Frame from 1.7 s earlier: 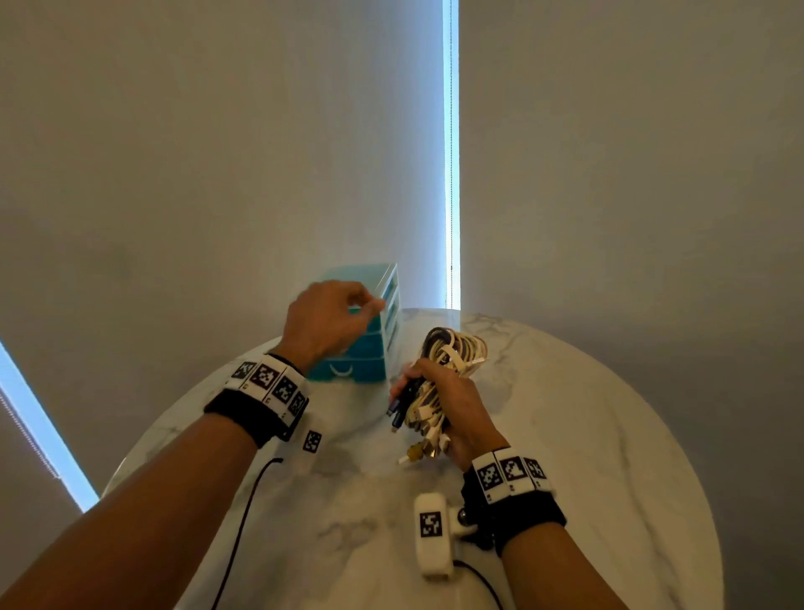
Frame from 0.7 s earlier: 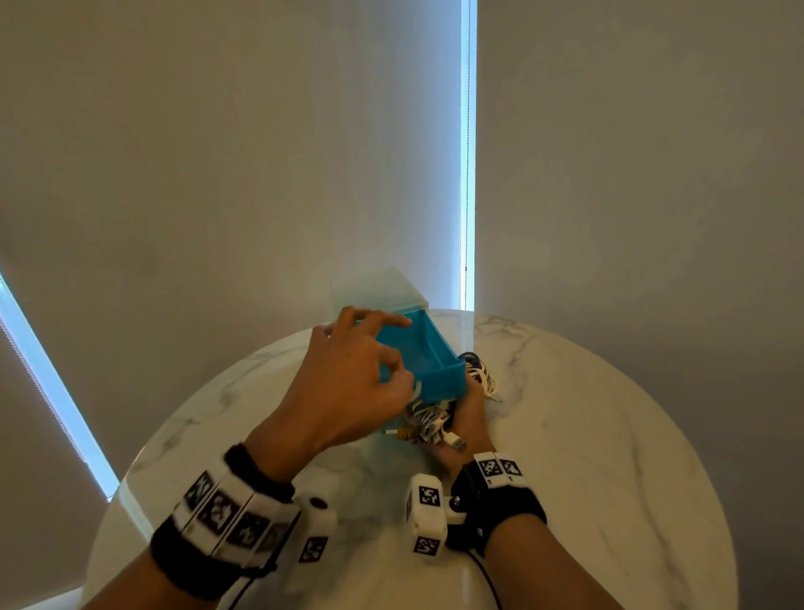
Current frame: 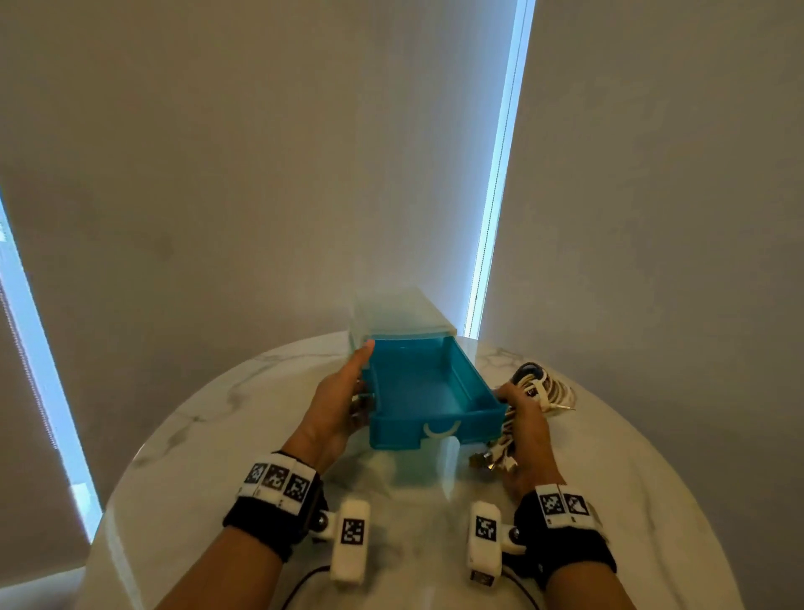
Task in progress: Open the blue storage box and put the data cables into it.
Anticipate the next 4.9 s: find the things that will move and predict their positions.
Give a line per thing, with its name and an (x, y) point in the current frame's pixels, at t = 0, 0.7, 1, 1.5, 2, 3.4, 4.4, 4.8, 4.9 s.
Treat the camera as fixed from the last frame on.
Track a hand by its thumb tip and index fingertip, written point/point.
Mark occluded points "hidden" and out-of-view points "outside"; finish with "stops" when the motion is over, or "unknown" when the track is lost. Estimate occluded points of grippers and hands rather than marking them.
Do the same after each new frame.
bundle of data cables: (528, 400) (384, 334) (399, 351) (422, 372) (427, 378) (425, 378) (390, 362) (383, 362) (382, 359)
blue plastic drawer: (427, 396) (414, 409) (418, 409) (425, 416) (424, 416) (428, 416) (407, 403) stops
left hand: (374, 345)/(391, 370) (378, 358)/(394, 359) (377, 358)/(399, 363) (377, 346)/(404, 365) (387, 363)/(405, 363) (394, 362)/(406, 378) (374, 326)/(409, 347) (383, 333)/(406, 356) (387, 334)/(408, 355)
right hand: (491, 394)/(482, 405) (403, 359)/(415, 342) (412, 379)/(432, 361) (375, 374)/(399, 390) (426, 341)/(439, 352) (419, 345)/(451, 357) (410, 381)/(388, 328) (393, 377)/(384, 345) (393, 378)/(390, 348)

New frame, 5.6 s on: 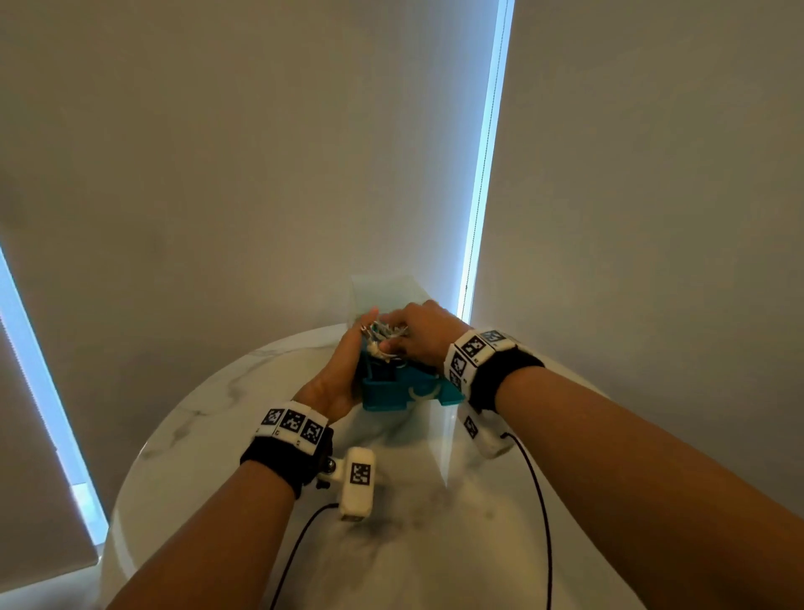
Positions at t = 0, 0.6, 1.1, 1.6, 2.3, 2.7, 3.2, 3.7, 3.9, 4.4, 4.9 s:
bundle of data cables: (387, 343) (393, 345) (394, 340) (400, 333) (384, 349) (394, 344) (402, 343) (390, 342) (390, 345) (387, 345) (381, 345)
blue plastic drawer: (404, 382) (412, 382) (396, 373) (397, 363) (385, 373) (391, 370) (395, 371) (390, 366) (390, 366) (386, 368) (383, 365)
blue storage box with translucent frame: (387, 304) (387, 304) (387, 304) (387, 302) (382, 318) (377, 330) (384, 334) (378, 336) (379, 338) stops
left hand: (382, 315)/(409, 335) (401, 367)/(394, 353) (399, 341)/(353, 305) (383, 307)/(384, 304) (375, 310)/(379, 326) (376, 351)/(382, 313) (403, 367)/(387, 313) (388, 326)/(384, 315) (383, 333)/(384, 314) (383, 333)/(385, 315) (402, 326)/(382, 318)
right hand: (382, 345)/(386, 334) (394, 383)/(389, 337) (410, 399)/(391, 331) (416, 394)/(395, 323) (401, 398)/(385, 308) (409, 389)/(415, 338) (415, 392)/(419, 354) (405, 382)/(404, 327) (403, 382)/(399, 335) (401, 380)/(396, 329) (402, 376)/(392, 329)

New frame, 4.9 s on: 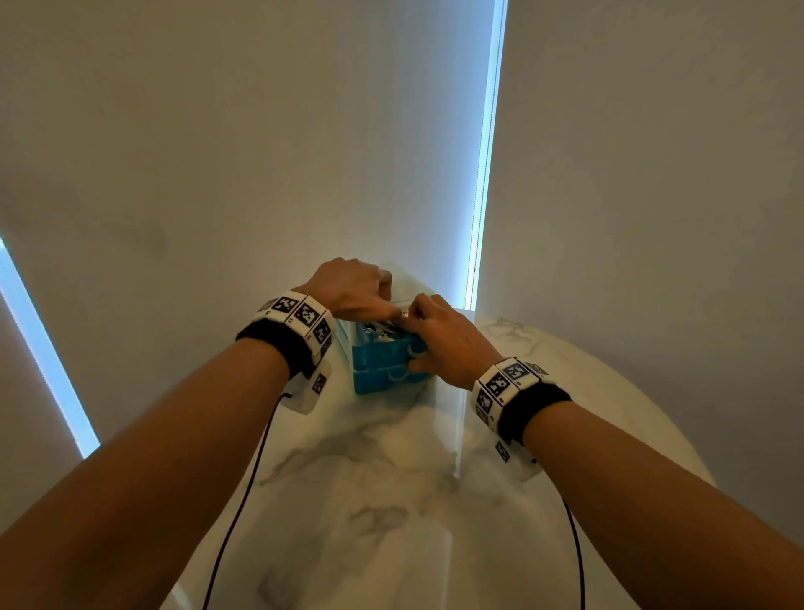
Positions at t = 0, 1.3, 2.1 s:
bundle of data cables: (382, 331) (394, 321) (394, 312)
left hand: (403, 310)/(383, 303) (384, 343)/(384, 301) (399, 342)/(384, 300)
right hand: (404, 362)/(393, 314) (399, 358)/(396, 337) (394, 339)/(402, 319)

